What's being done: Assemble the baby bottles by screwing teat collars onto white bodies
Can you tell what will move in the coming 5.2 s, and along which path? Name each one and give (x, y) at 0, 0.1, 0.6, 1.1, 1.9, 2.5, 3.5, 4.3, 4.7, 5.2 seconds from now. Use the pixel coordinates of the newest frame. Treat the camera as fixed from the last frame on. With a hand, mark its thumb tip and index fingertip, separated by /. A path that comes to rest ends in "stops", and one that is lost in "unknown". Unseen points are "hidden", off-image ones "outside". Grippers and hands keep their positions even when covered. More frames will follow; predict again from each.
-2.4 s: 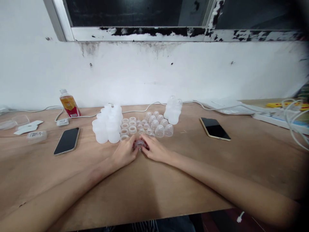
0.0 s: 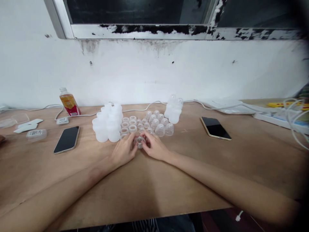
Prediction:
clear collar with teat: (140, 142) (140, 143) (140, 143) (140, 135) (147, 132) (150, 128) (152, 135) (153, 135) (153, 138) (153, 136)
white bottle body: (114, 131) (114, 131) (114, 131) (114, 133) (137, 140) (137, 138) (138, 139) stops
left hand: (137, 143)/(138, 141) (136, 144)/(138, 142) (138, 146)/(138, 143) (121, 126)/(117, 115) (140, 138)/(136, 125) (141, 145)/(139, 129) (138, 145)/(137, 134) (138, 145)/(137, 133) (137, 144)/(140, 136) (142, 146)/(141, 132)
right hand: (143, 142)/(141, 140) (143, 144)/(140, 141) (142, 146)/(139, 142) (142, 137)/(138, 131) (148, 129)/(148, 128) (155, 127)/(155, 126) (151, 132)/(147, 133) (149, 141)/(144, 129) (146, 132)/(149, 143) (148, 139)/(148, 136)

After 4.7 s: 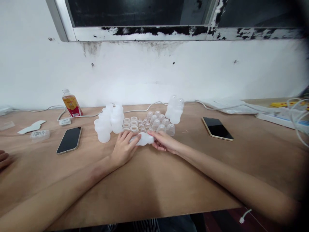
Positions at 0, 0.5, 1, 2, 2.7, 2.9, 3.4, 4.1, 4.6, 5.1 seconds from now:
clear collar with teat: (154, 139) (154, 136) (153, 135) (142, 124) (145, 127) (145, 128) (148, 131) (150, 133) (151, 137) (187, 113)
white bottle body: (142, 139) (141, 140) (140, 140) (132, 132) (134, 134) (134, 135) (136, 138) (137, 140) (138, 145) (180, 122)
clear dome cap: (170, 130) (170, 130) (162, 133) (147, 141) (152, 128) (153, 128) (153, 130) (154, 131) (155, 134) (190, 109)
left hand: (138, 144)/(141, 137) (143, 147)/(142, 132) (142, 146)/(138, 134) (136, 136)/(131, 130) (137, 138)/(133, 131) (137, 139)/(134, 133) (140, 142)/(138, 133) (141, 143)/(141, 138) (144, 147)/(143, 141) (148, 154)/(146, 137)
right hand: (147, 132)/(150, 143) (149, 140)/(149, 137) (155, 125)/(155, 127) (152, 141)/(146, 135) (154, 129)/(154, 124) (155, 129)/(154, 124) (154, 132)/(152, 124) (156, 136)/(150, 126) (155, 142)/(148, 131) (185, 111)/(185, 106)

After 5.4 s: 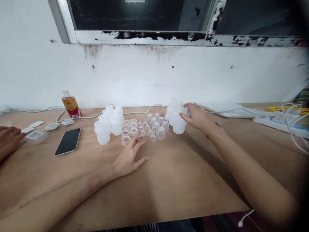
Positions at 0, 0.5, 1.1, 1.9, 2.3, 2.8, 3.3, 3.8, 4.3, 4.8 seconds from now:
clear screw collar: (126, 140) (126, 140) (126, 140) (134, 145) (139, 147) (134, 138) (133, 137) (136, 140) stops
clear silicone teat: (153, 137) (153, 137) (153, 137) (152, 137) (149, 143) (145, 139) (148, 139) (149, 136) (142, 138) (139, 140)
left hand: (147, 158)/(148, 143) (143, 160)/(145, 144) (145, 161)/(146, 144) (138, 150)/(139, 147) (139, 152)/(144, 143) (136, 140)/(135, 134) (136, 141)/(134, 133) (138, 145)/(133, 138) (140, 146)/(136, 139) (140, 145)/(136, 139)
right hand: (181, 114)/(183, 107) (173, 116)/(179, 102) (142, 157)/(139, 141) (153, 138)/(153, 133) (150, 140)/(149, 140) (148, 143)/(143, 137) (147, 142)/(146, 136) (148, 140)/(145, 135) (144, 141)/(141, 136) (143, 141)/(138, 135)

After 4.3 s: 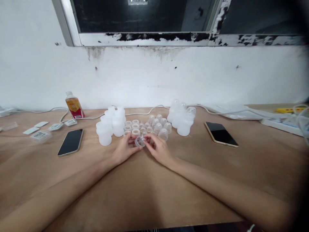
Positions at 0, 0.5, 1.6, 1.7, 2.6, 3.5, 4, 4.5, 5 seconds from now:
clear screw collar: (140, 142) (140, 142) (142, 147) (141, 147) (141, 149) (139, 146) (140, 147) (140, 145) (140, 149)
clear silicone teat: (143, 140) (141, 141) (142, 145) (142, 145) (141, 147) (139, 145) (140, 146) (140, 144) (140, 148)
left hand: (142, 148)/(137, 140) (141, 147)/(137, 140) (141, 145)/(139, 147) (141, 144)/(139, 147) (139, 147)/(138, 147) stops
right hand: (146, 142)/(142, 137) (145, 143)/(140, 136) (144, 145)/(143, 142) (144, 145)/(143, 142) (144, 146)/(140, 145) (143, 149)/(137, 142) (143, 150)/(138, 142) (143, 146)/(137, 142) (143, 146)/(138, 144)

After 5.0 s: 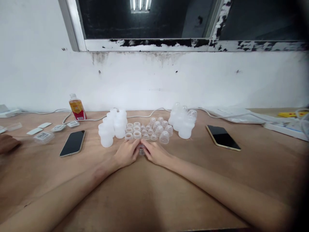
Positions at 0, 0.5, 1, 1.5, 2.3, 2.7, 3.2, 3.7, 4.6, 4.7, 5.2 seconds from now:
clear screw collar: (141, 151) (147, 138) (150, 139) (155, 133) (151, 139) (150, 144) (154, 146) (152, 142) (154, 146) stops
clear silicone teat: (141, 150) (147, 137) (151, 138) (157, 133) (154, 138) (154, 144) (154, 143) (155, 142) (158, 146) stops
white bottle body: (106, 136) (106, 136) (136, 138) (139, 140) (138, 144) (137, 146) (141, 145) (139, 144) (142, 148) (144, 147) (142, 147)
left hand: (139, 148)/(141, 148) (113, 133)/(98, 119) (138, 145)/(131, 142) (141, 148)/(135, 142) (138, 150)/(136, 141) (138, 152)/(137, 141) (135, 149)/(140, 139) (137, 151)/(138, 137) (139, 155)/(142, 140) (138, 152)/(143, 140) (141, 154)/(144, 138)
right hand: (144, 148)/(140, 146) (148, 142)/(141, 133) (152, 138)/(151, 130) (155, 137)/(155, 131) (151, 145)/(151, 131) (151, 150)/(145, 139) (153, 139)/(150, 147) (153, 148)/(147, 137) (150, 146)/(154, 151) (151, 140)/(155, 153) (149, 145)/(155, 151)

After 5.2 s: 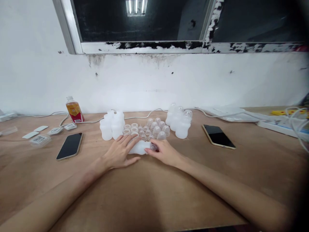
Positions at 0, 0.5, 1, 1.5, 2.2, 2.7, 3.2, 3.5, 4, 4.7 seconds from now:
clear screw collar: (151, 147) (151, 149) (143, 134) (140, 131) (145, 137) (146, 141) (147, 143) (148, 147) (153, 142) (188, 126)
clear silicone teat: (154, 147) (154, 149) (146, 132) (142, 129) (147, 135) (150, 140) (151, 142) (152, 146) (157, 139) (189, 122)
white bottle body: (139, 148) (139, 150) (132, 139) (130, 137) (134, 142) (135, 146) (136, 147) (137, 152) (139, 156) (184, 139)
clear dome cap: (162, 136) (162, 136) (160, 137) (153, 135) (152, 136) (152, 140) (152, 142) (152, 146) (158, 138) (190, 121)
left hand: (139, 155)/(141, 139) (140, 156)/(140, 143) (134, 145)/(131, 136) (132, 142)/(129, 134) (136, 147)/(133, 137) (137, 152)/(135, 139) (139, 153)/(137, 142) (141, 156)/(141, 146) (142, 151)/(148, 150) (143, 154)/(145, 149)
right hand: (146, 145)/(152, 152) (146, 150)/(151, 152) (157, 140)/(158, 134) (156, 136)/(155, 132) (155, 137)/(152, 131) (150, 145)/(148, 136) (150, 147)/(148, 138) (149, 152)/(146, 143) (156, 149)/(150, 134) (183, 126)/(187, 119)

